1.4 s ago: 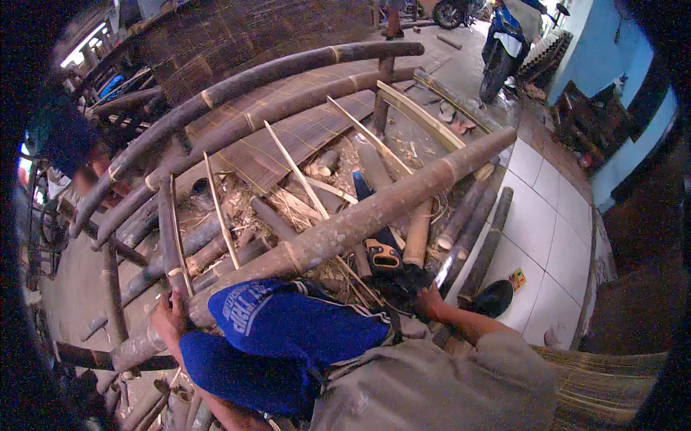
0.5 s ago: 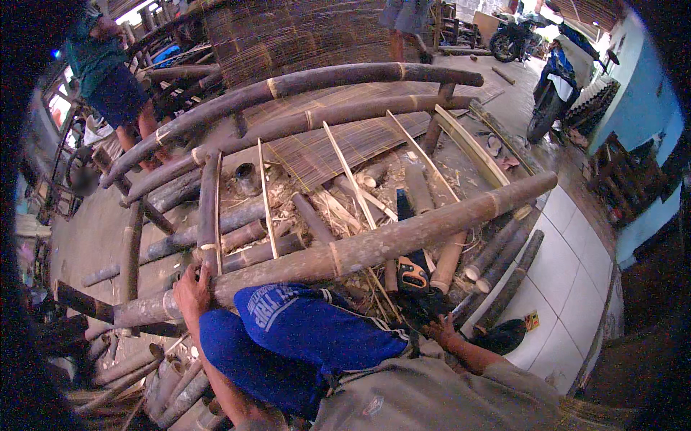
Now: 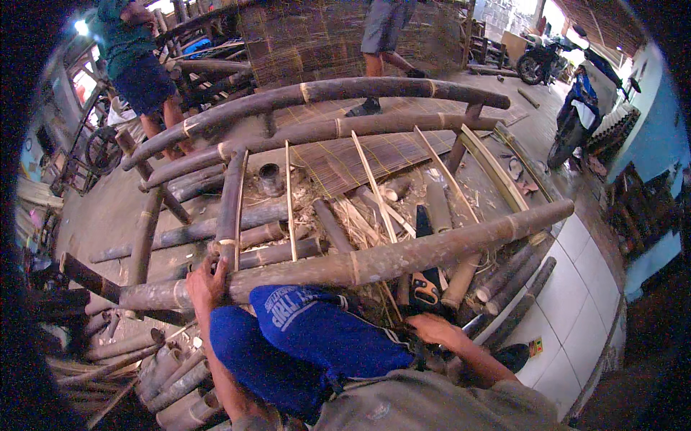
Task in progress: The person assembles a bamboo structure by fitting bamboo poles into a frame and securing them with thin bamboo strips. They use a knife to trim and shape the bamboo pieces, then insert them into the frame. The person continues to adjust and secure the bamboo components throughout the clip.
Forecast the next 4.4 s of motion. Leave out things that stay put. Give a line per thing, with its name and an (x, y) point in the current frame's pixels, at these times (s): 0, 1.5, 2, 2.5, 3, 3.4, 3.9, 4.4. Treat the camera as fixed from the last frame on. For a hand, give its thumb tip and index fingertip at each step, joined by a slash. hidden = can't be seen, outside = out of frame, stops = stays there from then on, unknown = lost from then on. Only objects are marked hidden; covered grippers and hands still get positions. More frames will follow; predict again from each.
right hand: (412, 333)/(411, 325) (362, 232)/(375, 209) (353, 244)/(374, 249) (366, 257)/(375, 243) (381, 247)/(389, 239) (536, 161)/(533, 177) (496, 188)/(497, 198) (454, 197)/(461, 194)

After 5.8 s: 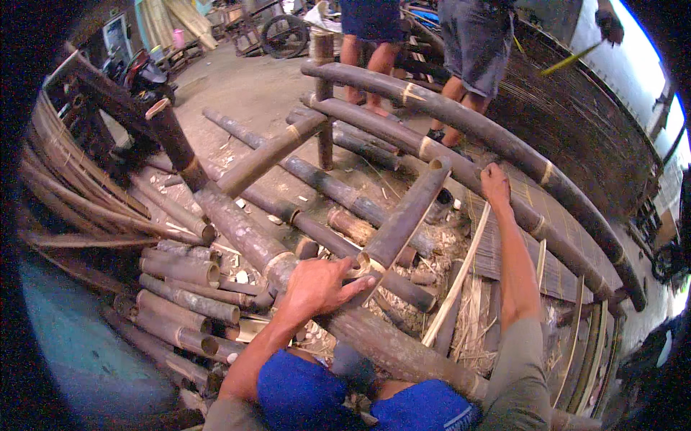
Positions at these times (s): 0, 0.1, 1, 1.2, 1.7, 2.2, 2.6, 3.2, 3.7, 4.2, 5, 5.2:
left hand: (369, 282)/(346, 267) (368, 282)/(344, 269) (370, 275)/(349, 263) (370, 273)/(352, 259) (366, 270)/(346, 262) (359, 270)/(333, 269) (368, 269)/(338, 269) stops
right hand: (484, 166)/(486, 168) (484, 155)/(484, 155) (426, 265)/(436, 256) (428, 264)/(438, 256) (428, 259)/(440, 253) (419, 256)/(429, 255) (429, 256)/(435, 250) (438, 246)/(442, 241) stops

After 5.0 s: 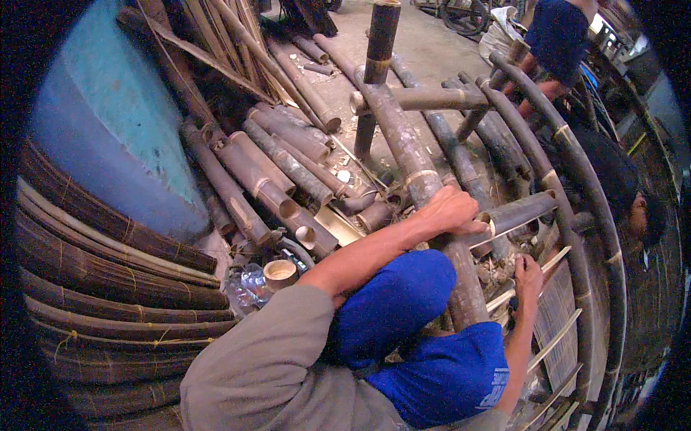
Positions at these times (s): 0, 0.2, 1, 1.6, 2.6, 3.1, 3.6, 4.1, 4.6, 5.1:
right hand: (521, 258)/(523, 256) (520, 259)/(522, 256) (519, 258)/(521, 256) (518, 258)/(520, 257) (532, 254)/(531, 257) (537, 266)/(545, 267) (543, 264)/(552, 264) (540, 263)/(547, 267) stops

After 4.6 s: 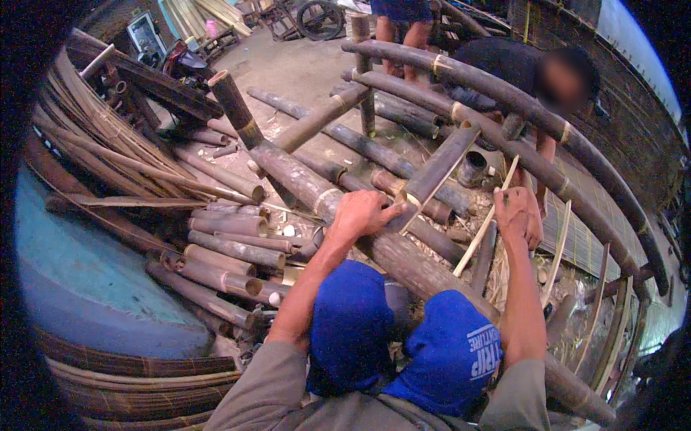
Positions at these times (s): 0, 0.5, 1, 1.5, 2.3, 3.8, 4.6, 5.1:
left hand: (405, 208)/(377, 215) (406, 208)/(375, 213) (405, 209)/(379, 214) (402, 207)/(377, 212) (404, 207)/(382, 212) (394, 204)/(371, 205) (388, 202)/(361, 201) (392, 201)/(363, 202)
right hand: (498, 193)/(505, 193) (495, 193)/(503, 193) (496, 192)/(504, 196) (493, 192)/(503, 191) (497, 189)/(505, 188) (489, 188)/(503, 184) (484, 190)/(494, 191) (483, 189)/(496, 185)

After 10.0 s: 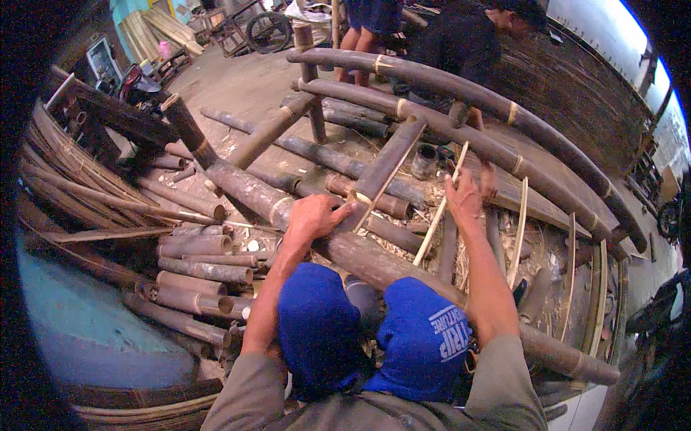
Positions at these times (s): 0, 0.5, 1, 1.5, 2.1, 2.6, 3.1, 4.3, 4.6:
left hand: (356, 206)/(336, 212) (357, 206)/(338, 210) (349, 206)/(330, 209) (350, 203)/(332, 206) (350, 205)/(329, 208) (351, 203)/(333, 204) (343, 196)/(326, 198) (348, 185)/(331, 185) (351, 189)/(333, 189)
right hand: (450, 179)/(460, 175) (451, 178)/(463, 174) (441, 184)/(453, 180) (439, 185)/(453, 178) (439, 185)/(452, 179) (436, 186)/(450, 179) (422, 210)/(440, 192) (491, 308)/(502, 310) (493, 308)/(503, 308)

